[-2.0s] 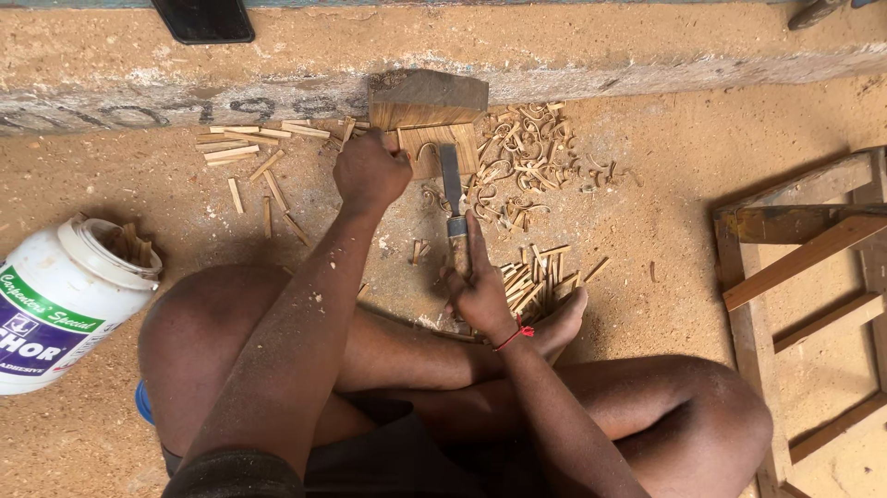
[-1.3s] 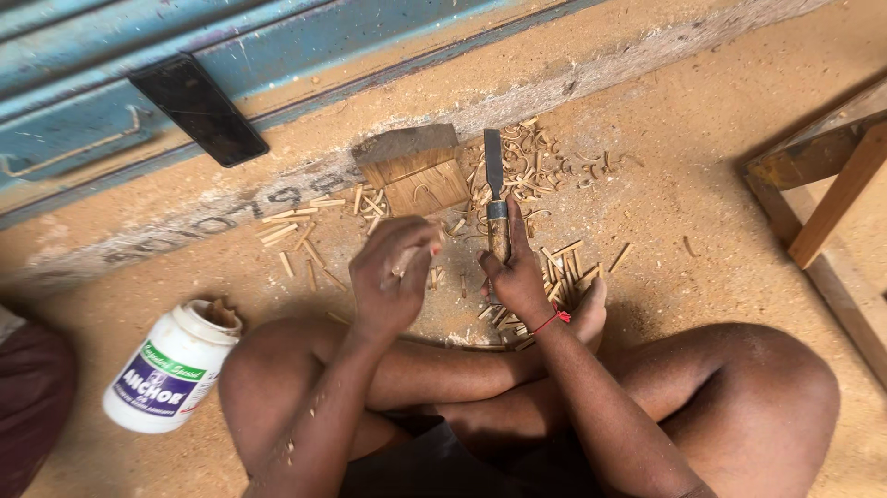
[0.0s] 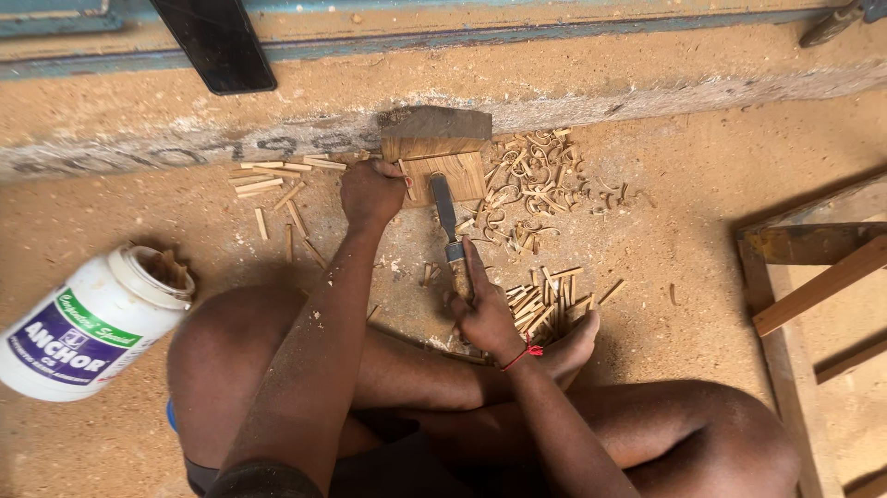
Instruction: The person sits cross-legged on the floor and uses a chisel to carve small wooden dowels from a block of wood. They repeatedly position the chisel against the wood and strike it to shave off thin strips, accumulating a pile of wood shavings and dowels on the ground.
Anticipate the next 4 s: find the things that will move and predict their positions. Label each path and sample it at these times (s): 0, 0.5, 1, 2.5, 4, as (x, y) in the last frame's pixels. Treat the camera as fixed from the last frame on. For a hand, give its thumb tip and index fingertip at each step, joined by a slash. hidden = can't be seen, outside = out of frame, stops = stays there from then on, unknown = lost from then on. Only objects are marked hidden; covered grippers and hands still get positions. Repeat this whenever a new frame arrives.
wood-handled chisel: (453, 249) (438, 262) (428, 242) (517, 222) (437, 262)
small wooden dowel: (405, 178) (407, 174) (406, 173) (422, 188) (411, 175)
left hand: (410, 177)/(402, 177) (401, 181)/(405, 173) (426, 275)/(429, 215) (425, 201)/(415, 179) (432, 263)/(433, 216)
right hand: (447, 297)/(469, 235) (439, 308)/(451, 248) (425, 302)/(446, 242) (506, 265)/(538, 208) (435, 307)/(452, 248)

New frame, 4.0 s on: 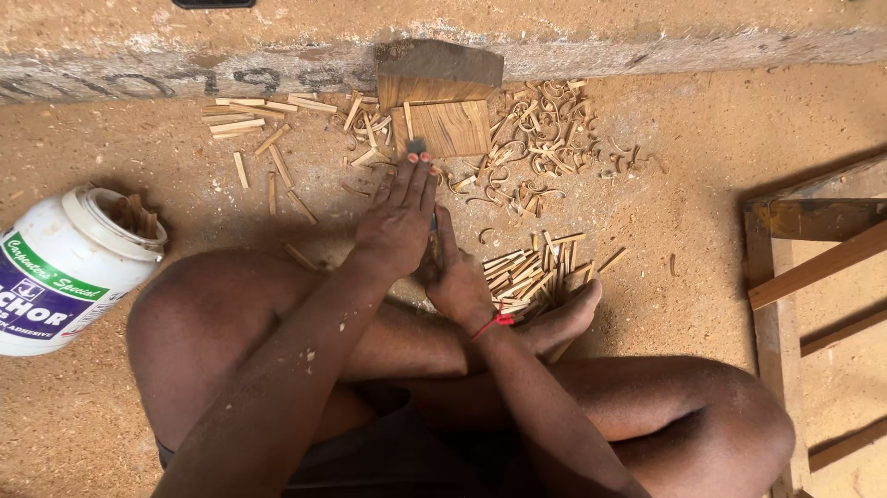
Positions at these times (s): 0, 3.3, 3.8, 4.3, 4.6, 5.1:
wood-handled chisel: (432, 219) hidden (569, 166) (561, 181) (548, 187) (533, 194)
left hand: (427, 219)/(430, 168) (141, 309)/(209, 282) (155, 177)/(171, 168) (136, 157)/(126, 148) (141, 210)/(123, 165) (122, 203)/(122, 189)

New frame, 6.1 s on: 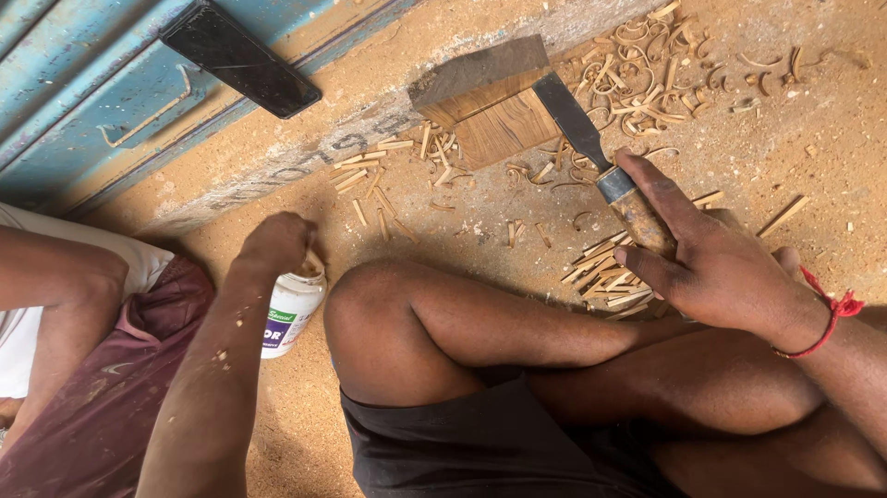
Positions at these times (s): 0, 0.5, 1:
handful of small wooden sticks: (313, 259) (389, 197) (389, 191)
left hand: (309, 257)/(314, 247) (381, 200)/(382, 194) (314, 188)/(324, 185)

